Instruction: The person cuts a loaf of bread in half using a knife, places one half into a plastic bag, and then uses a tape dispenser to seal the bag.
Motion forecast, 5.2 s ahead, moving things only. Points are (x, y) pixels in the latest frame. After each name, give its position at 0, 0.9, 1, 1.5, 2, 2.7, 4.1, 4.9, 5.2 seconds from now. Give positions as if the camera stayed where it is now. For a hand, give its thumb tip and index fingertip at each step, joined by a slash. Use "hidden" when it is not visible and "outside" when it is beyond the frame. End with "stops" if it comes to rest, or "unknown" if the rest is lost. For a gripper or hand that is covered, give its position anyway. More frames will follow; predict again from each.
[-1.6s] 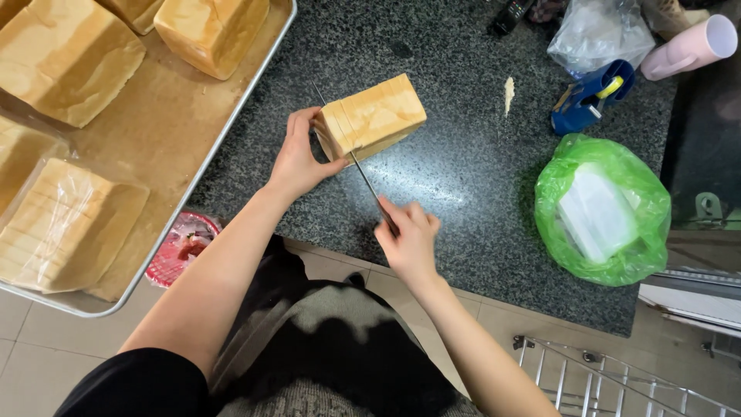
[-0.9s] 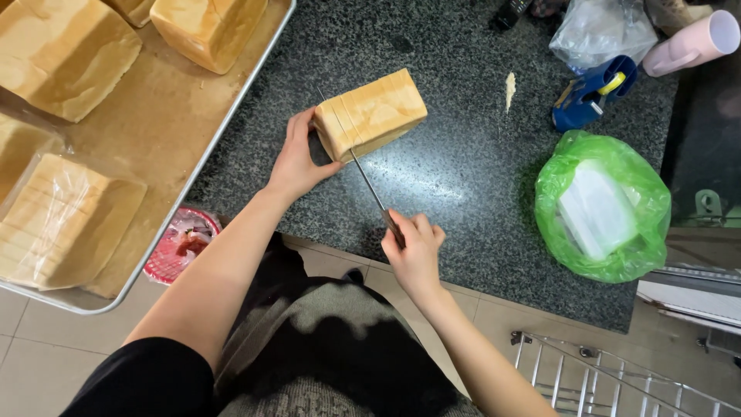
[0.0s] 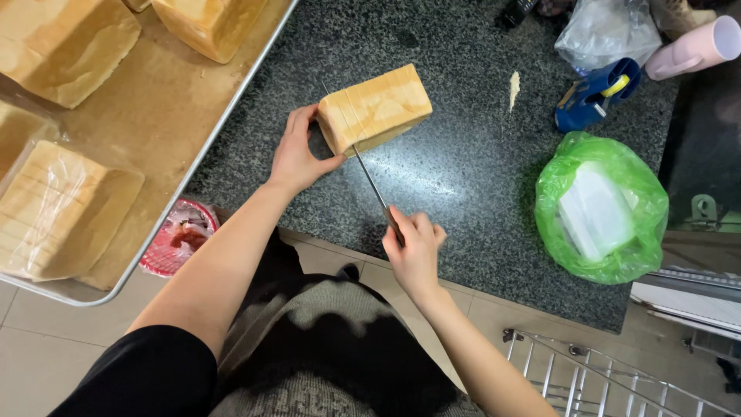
long bread knife: (365, 169) (359, 150) (348, 131) (366, 169) (345, 130) (344, 128) (361, 167) (359, 163) (335, 114)
left hand: (343, 161)/(318, 108) (345, 163)/(317, 107) (345, 162)/(317, 108) (341, 156)/(334, 122) stops
right hand: (389, 230)/(390, 207) (383, 213)/(381, 196) (373, 196)/(374, 177) (394, 230)/(392, 209) (373, 192)/(371, 173) (368, 190)/(366, 170) (385, 231)/(385, 211) (384, 227)/(384, 208) (361, 176)/(360, 156)

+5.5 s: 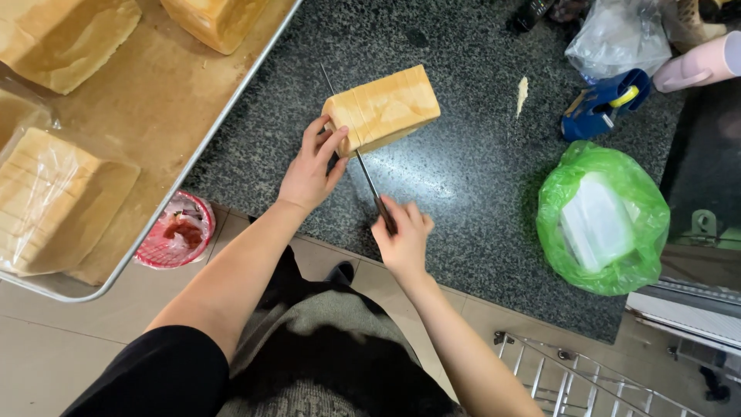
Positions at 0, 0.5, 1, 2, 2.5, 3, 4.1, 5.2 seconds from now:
long bread knife: (358, 153) (345, 121) (361, 165) (350, 136) (363, 167) (343, 119) (361, 165) (351, 143)
right hand: (378, 219)/(379, 198) (365, 186)/(366, 165) (381, 230)/(383, 211) (369, 202)/(371, 182) (383, 234)/(385, 214) (366, 184)/(366, 166) (384, 230)/(384, 210) (372, 205)/(373, 186)

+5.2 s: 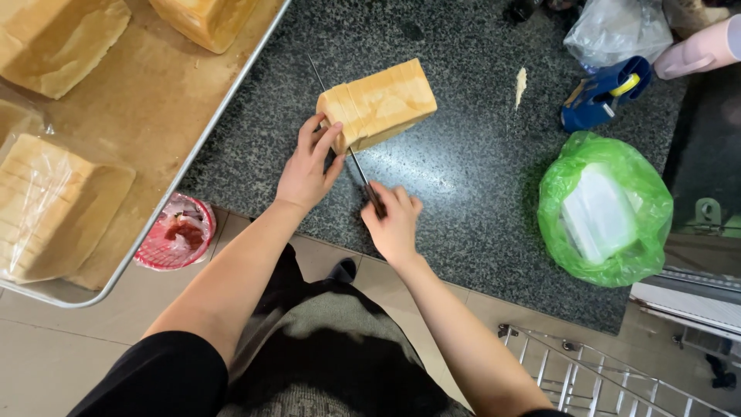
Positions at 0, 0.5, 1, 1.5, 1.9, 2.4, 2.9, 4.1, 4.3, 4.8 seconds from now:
long bread knife: (346, 140) (359, 168) (344, 131) (348, 147) (351, 153) (336, 121) (360, 173) (339, 127) (350, 153) (336, 116)
right hand: (369, 203)/(369, 184) (384, 233)/(384, 214) (367, 198)/(367, 177) (371, 211)/(370, 192) (374, 219)/(375, 200) (359, 186)/(359, 167) (382, 236)/(382, 216) (361, 192)/(362, 172) (375, 221)/(374, 203) (359, 183)/(360, 162)

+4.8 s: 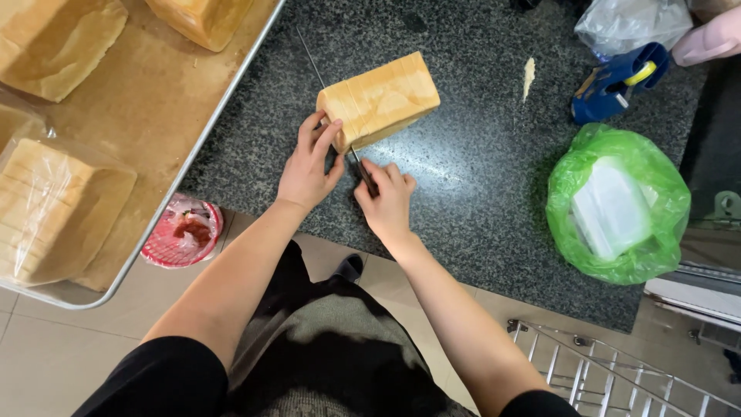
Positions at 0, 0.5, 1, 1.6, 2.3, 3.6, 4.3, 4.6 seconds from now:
long bread knife: (337, 115) (347, 137) (356, 153) (468, 118) (397, 94) (509, 213) (522, 212) (522, 212)
clear plastic bread bag: hidden hidden hidden hidden hidden hidden (640, 233) (738, 287)
left hand: (337, 155)/(339, 119) (339, 155)/(340, 119) (340, 155)/(341, 120) (328, 177)/(304, 128) (273, 241)/(292, 250) (556, 336)/(550, 324) (564, 304)/(555, 291) (621, 307)/(623, 285)
right hand: (360, 182)/(361, 161) (368, 203)/(367, 182) (383, 217)/(382, 198) (455, 201)/(468, 176) (391, 206)/(405, 185) (509, 276)/(506, 265) (593, 272)/(597, 274) (722, 313)/(725, 315)

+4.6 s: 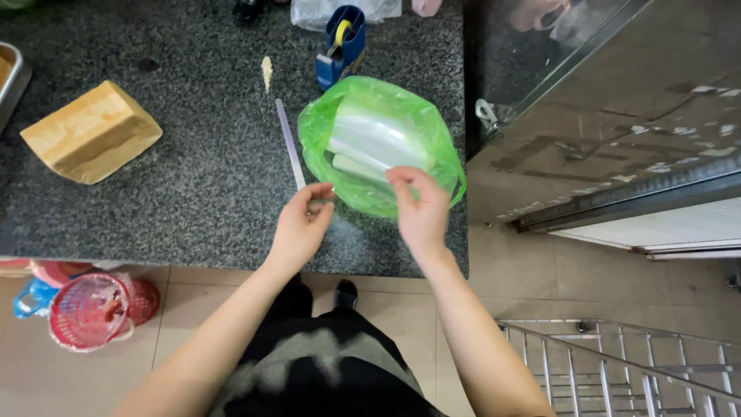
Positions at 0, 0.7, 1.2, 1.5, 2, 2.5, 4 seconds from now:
clear plastic bread bag: (377, 145) (295, 214) (118, 289) (23, 349) outside outside outside
left hand: (329, 210)/(330, 190) (246, 226)/(250, 181) (43, 289)/(72, 289) outside outside outside/(2, 219) outside
right hand: (388, 176)/(385, 176) (285, 217)/(267, 177) (132, 231)/(134, 233) outside/(52, 310) outside/(3, 305) (158, 117)/(176, 116) outside

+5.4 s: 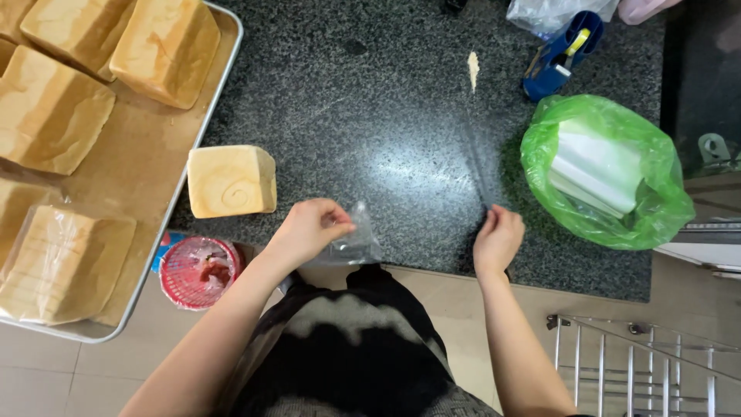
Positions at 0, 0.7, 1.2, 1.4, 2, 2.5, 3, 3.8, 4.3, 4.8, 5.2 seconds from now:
long bread knife: (478, 180) (378, 186) (358, 151) (321, 178) (411, 116) (473, 140) (466, 144) stops
clear plastic bread bag: (347, 241) (336, 239) (338, 242) (340, 239) (355, 242) (375, 237) (373, 229) (223, 336) (141, 312) (222, 293) (220, 286)
left hand: (348, 234)/(345, 228) (322, 234)/(324, 230) (323, 233)/(324, 229) (323, 233)/(325, 227) (338, 240)/(340, 238) (357, 233)/(358, 231) (358, 202)/(361, 199) (89, 324)/(99, 337) (84, 193)/(111, 214) (184, 188)/(186, 184) (168, 173)/(175, 178)
right hand: (489, 212)/(491, 210) (384, 192)/(378, 189) (375, 175)/(372, 168) (329, 185)/(323, 179) (417, 141)/(415, 133) (479, 153)/(477, 145) (417, 156)/(403, 152) (276, 236)/(304, 224) (227, 168)/(242, 202) (264, 181)/(267, 184) (255, 181)/(256, 184)

